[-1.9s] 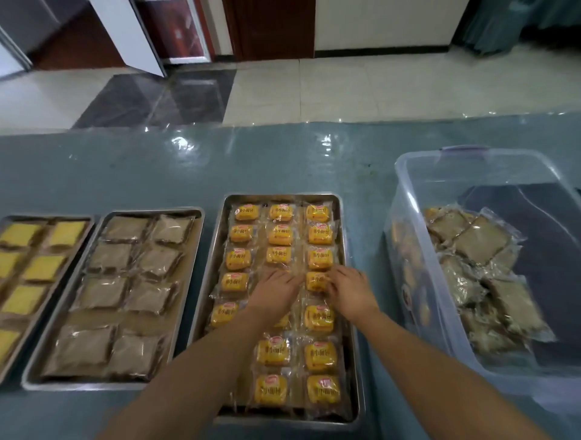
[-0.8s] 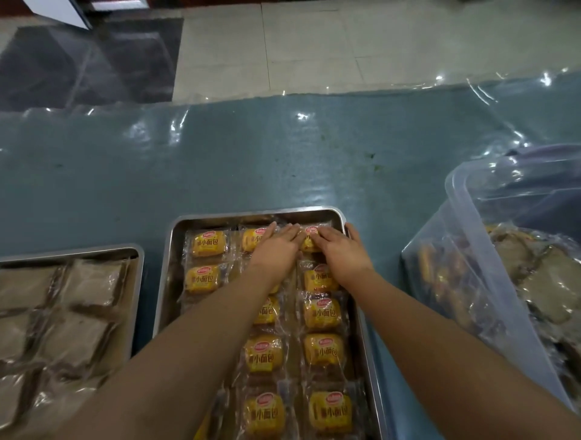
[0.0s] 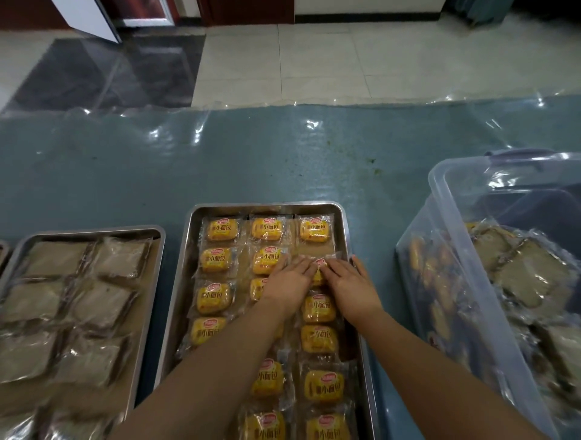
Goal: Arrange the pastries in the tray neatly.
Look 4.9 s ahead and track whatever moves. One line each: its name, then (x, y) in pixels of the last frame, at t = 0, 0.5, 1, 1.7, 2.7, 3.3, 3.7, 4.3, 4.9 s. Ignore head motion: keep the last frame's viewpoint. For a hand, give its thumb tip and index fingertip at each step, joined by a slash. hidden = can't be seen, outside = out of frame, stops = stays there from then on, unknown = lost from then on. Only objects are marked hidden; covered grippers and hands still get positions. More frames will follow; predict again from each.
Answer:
small wrapped yellow bun: (319, 272) (317, 260) stops
small wrapped yellow bun: (319, 308) (319, 308) (320, 302) (321, 291) stops
small wrapped yellow bun: (323, 386) (323, 386) (323, 386) (323, 386) (329, 386) (326, 377) stops
left hand: (305, 279)/(317, 253) (302, 273)/(313, 244) (307, 313)/(314, 285) (309, 317)/(318, 289) (319, 388)/(327, 357) (303, 392)/(321, 356) outside/(330, 415) outside/(330, 416) outside
right hand: (326, 285)/(320, 258) (326, 271)/(320, 247) (332, 322)/(323, 295) (334, 321)/(327, 299) (335, 389)/(322, 361) (340, 400)/(327, 367) outside/(334, 427) outside/(335, 433) outside

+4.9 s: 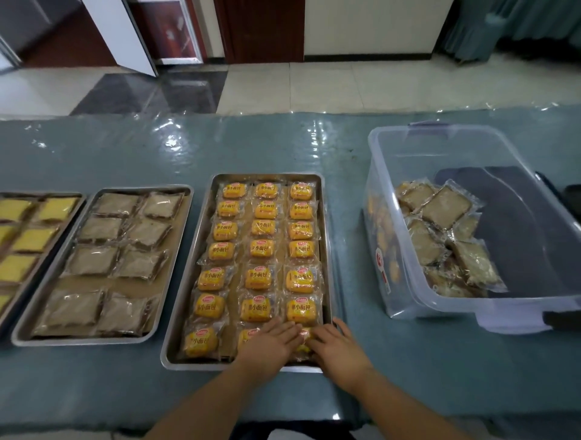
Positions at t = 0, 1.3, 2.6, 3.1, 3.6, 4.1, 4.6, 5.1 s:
wrapped brown square pastry: (148, 232) (148, 232) (148, 232) (148, 232) (148, 232) (147, 245) (153, 235) (153, 234)
wrapped brown square pastry: (139, 264) (139, 264) (139, 264) (139, 264) (139, 264) (139, 264) (139, 264) (130, 273)
left hand: (290, 351)/(305, 328) (101, 251)/(123, 239) (144, 227)/(153, 208) (146, 222)/(153, 203) (136, 215)/(144, 200) (131, 251)/(143, 235) (135, 242)/(145, 225) (120, 271)/(133, 254)
right hand: (314, 352)/(306, 339) (135, 256)/(138, 255) (170, 231)/(158, 209) (172, 222)/(159, 204) (155, 217)/(154, 201) (152, 253)/(153, 236) (158, 242)/(156, 225) (137, 272)/(145, 257)

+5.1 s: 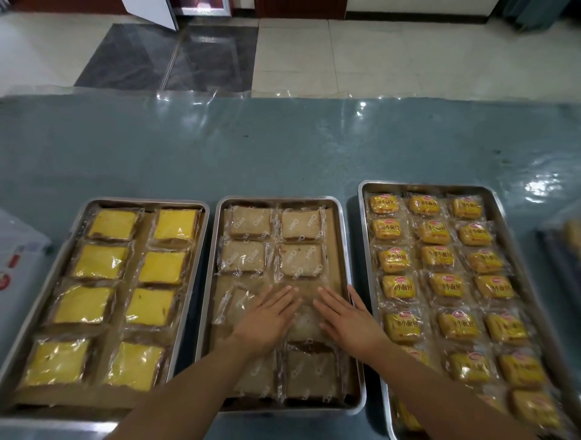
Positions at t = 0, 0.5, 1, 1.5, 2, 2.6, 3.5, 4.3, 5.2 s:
wrapped brown square pastry: (307, 319) (305, 319) (302, 304) stops
wrapped brown square pastry: (312, 375) (312, 375) (312, 375) (305, 372) (305, 359) (298, 355) stops
left hand: (295, 316)/(301, 292) (291, 335)/(295, 306) (286, 318)/(291, 293) (294, 368)/(300, 335) (290, 378)/(298, 346) (271, 371)/(283, 342) (245, 255)/(254, 234) (267, 242)/(269, 223) (269, 272)/(267, 251)
right hand: (321, 321)/(314, 296) (318, 334)/(310, 308) (314, 318)/(306, 296) (322, 371)/(312, 339) (322, 379)/(311, 353) (331, 367)/(313, 338) (287, 270)/(284, 246) (293, 247)/(296, 227) (294, 273)/(294, 253)

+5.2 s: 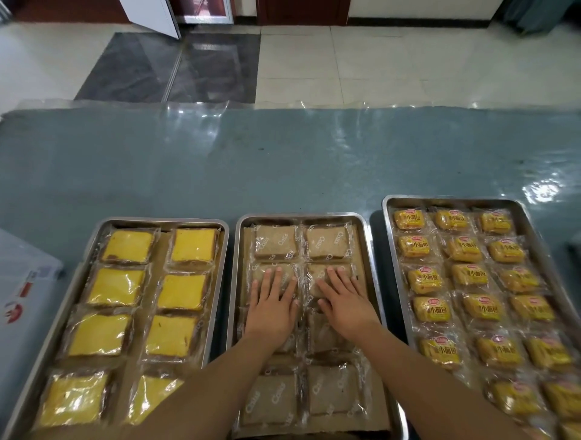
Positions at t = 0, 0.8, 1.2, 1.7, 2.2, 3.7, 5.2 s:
wrapped brown square pastry: (334, 388) (334, 388) (334, 388) (338, 388) (337, 389) (346, 385) (346, 385)
left hand: (295, 297)/(291, 273) (292, 356)/(289, 326) (289, 375)/(289, 341) (297, 415)/(296, 378) (290, 411)/(300, 375) (117, 428)/(147, 396) (138, 355)/(150, 327)
right hand: (320, 296)/(319, 274) (329, 352)/(326, 327) (332, 369)/(327, 340) (344, 417)/(334, 389) (345, 415)/(336, 384) (160, 437)/(163, 404) (171, 361)/(179, 327)

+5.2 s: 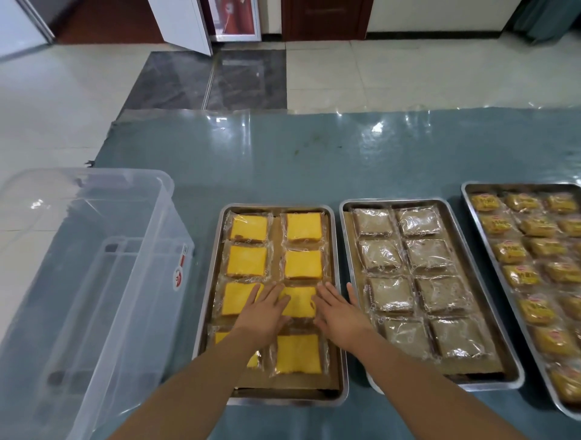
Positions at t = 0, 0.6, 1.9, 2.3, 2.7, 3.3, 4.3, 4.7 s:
wrapped yellow square pastry: (247, 260) (247, 260) (247, 260) (247, 260) (247, 260) (257, 263) (262, 266) (251, 262)
left hand: (287, 311)/(288, 290) (276, 285)/(290, 264) (283, 243)/(293, 228) (273, 245)/(282, 223) (262, 239)/(262, 225) (258, 262)/(256, 246) (266, 247)/(262, 234) (259, 272)/(256, 254)
right hand: (316, 315)/(313, 290) (312, 285)/(307, 269) (313, 247)/(308, 233) (309, 251)/(305, 236) (305, 250)/(301, 235) (301, 266)/(301, 248) (301, 273)/(301, 257) (304, 283)/(303, 266)

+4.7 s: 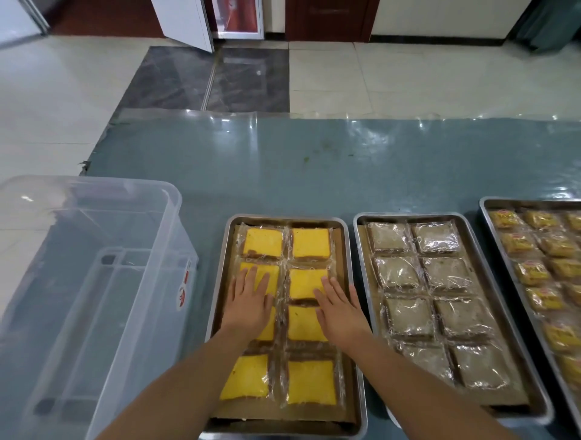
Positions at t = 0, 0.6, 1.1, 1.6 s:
left hand: (270, 292)/(266, 270) (263, 340)/(262, 317) (256, 386)/(258, 359) (265, 387)/(267, 358)
right hand: (318, 305)/(316, 285) (315, 356)/(313, 329) (319, 388)/(316, 355) (321, 389)/(317, 356)

